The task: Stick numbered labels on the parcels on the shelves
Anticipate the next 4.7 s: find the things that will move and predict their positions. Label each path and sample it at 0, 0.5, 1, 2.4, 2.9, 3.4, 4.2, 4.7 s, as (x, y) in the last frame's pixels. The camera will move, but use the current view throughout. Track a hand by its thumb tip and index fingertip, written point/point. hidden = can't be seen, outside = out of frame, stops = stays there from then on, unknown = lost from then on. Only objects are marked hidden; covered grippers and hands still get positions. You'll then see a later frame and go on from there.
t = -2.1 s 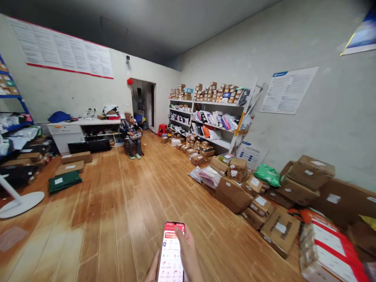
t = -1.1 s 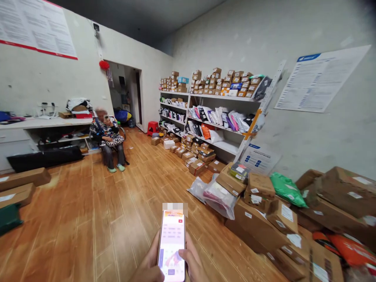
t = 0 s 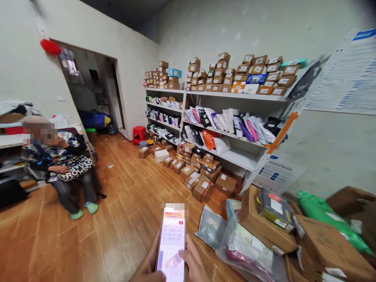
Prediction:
smartphone: (172, 247) (180, 193) hidden (188, 145) (187, 149) (194, 152) (217, 153) (226, 152)
left hand: (163, 281)/(167, 224) (175, 202)/(176, 184) unknown
right hand: (179, 250)/(176, 231) (190, 181)/(182, 187) (172, 166)/(168, 159) unknown

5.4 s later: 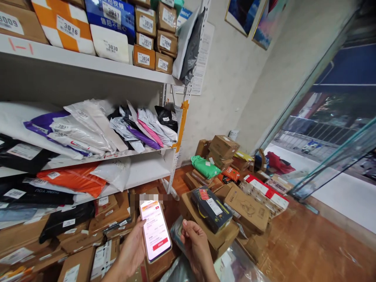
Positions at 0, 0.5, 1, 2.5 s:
right hand: (185, 221)/(185, 230) (175, 220)/(174, 226) (181, 217)/(181, 227) (185, 224)/(178, 215)

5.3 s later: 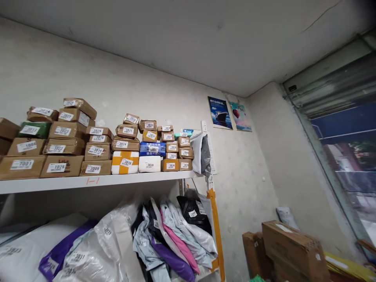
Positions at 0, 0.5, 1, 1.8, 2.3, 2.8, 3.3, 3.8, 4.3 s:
orange-brown box labeled 3034: (170, 165) (170, 165) (170, 165) (171, 165) (173, 165) (173, 164) (172, 179) (173, 187) (173, 197)
small cardboard box labeled 3035: (172, 156) (172, 156) (172, 156) hidden hidden (173, 157) (174, 158) (172, 161) (177, 168)
small cardboard box labeled 3036: (172, 146) (172, 146) (172, 146) (170, 145) (169, 145) (171, 145) (172, 146) (170, 149) (170, 159)

